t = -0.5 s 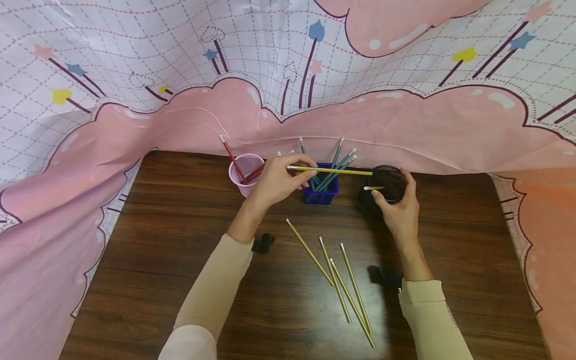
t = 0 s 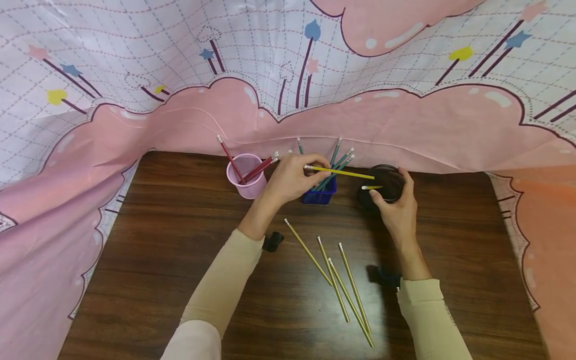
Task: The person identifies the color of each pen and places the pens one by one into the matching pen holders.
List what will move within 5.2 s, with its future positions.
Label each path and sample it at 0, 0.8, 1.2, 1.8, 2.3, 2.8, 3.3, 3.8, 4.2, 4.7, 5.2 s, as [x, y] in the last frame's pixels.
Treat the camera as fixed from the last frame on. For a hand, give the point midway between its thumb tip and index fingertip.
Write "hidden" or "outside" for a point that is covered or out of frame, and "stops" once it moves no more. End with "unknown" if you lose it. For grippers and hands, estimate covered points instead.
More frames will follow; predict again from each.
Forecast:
yellow pencil with white eraser: [339, 172] [363, 185] [363, 185] [367, 183] stops
left hand: [334, 173] [345, 171] [347, 173] [351, 168] [332, 179] [317, 191] [308, 210] [300, 221] [299, 229] [299, 234] [296, 236]

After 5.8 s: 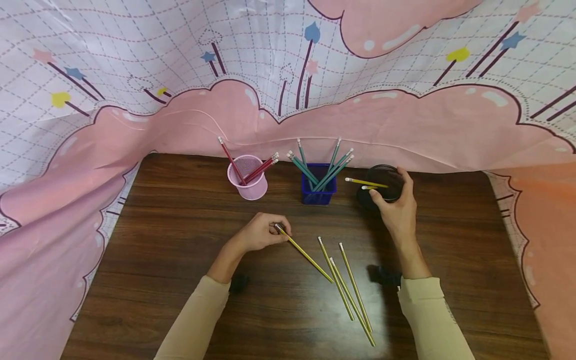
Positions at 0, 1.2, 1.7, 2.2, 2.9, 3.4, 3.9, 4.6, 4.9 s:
yellow pencil with white eraser: [304, 254] [297, 229] [300, 216] [306, 193] [316, 174] [330, 165] [347, 163] [368, 177] [368, 177]
left hand: [293, 235] [291, 223] [293, 209] [295, 189] [302, 170] [319, 161] [346, 153] [371, 163] [359, 164]

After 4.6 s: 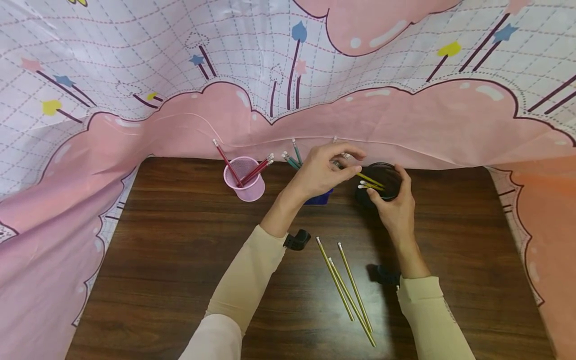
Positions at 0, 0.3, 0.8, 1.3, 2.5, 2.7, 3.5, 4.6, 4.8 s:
left hand: [365, 162] [353, 163] [341, 183] [335, 212] [328, 230] [326, 234] [325, 243] [324, 247] [323, 247]

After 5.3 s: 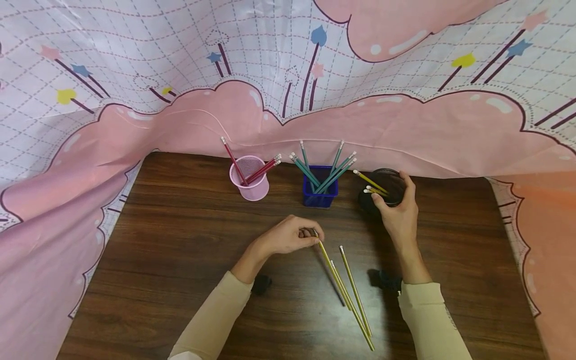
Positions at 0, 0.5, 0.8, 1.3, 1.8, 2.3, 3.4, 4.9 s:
yellow pencil with white eraser: [332, 269] [333, 254] [336, 243] [337, 225] [336, 208] [338, 193] [343, 173] [373, 178]
left hand: [324, 240] [322, 231] [320, 221] [318, 210] [316, 198] [317, 184] [324, 167] [354, 171]

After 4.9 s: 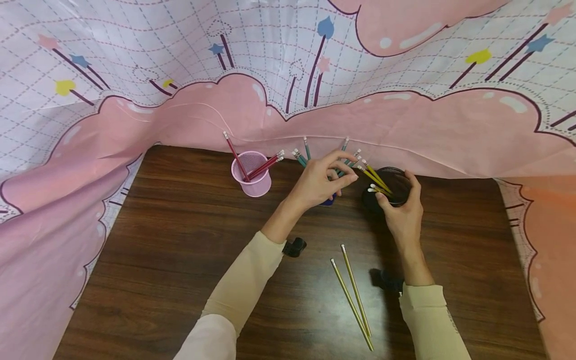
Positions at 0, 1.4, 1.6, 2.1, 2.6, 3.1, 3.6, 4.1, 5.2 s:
yellow pencil with white eraser: [356, 290] [356, 290] [356, 290] [356, 290] [356, 290] [356, 290] [356, 290] [360, 289] [371, 283]
left hand: [359, 169] [355, 205] [357, 204] [370, 197] [374, 188] [384, 192] [387, 186] [389, 183] [391, 182]
right hand: [393, 182] [399, 183] [402, 188] [400, 205] [384, 221] [366, 236] [355, 251] [357, 255] [374, 242]

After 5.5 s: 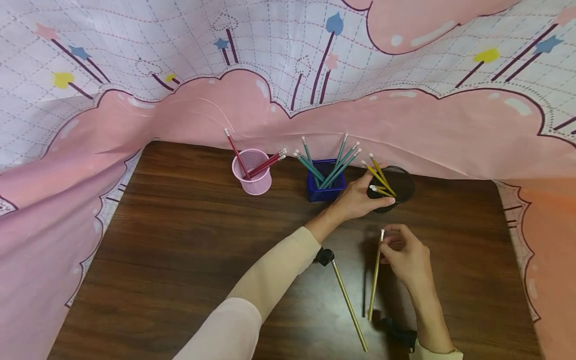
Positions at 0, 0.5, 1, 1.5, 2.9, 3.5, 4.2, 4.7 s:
yellow pencil with white eraser: [376, 275] [390, 249] [407, 225] [422, 200] [433, 174] [415, 175] stops
right hand: [385, 236] [407, 214] [429, 193] [450, 169] [462, 152] [455, 177] [399, 229] [374, 252]

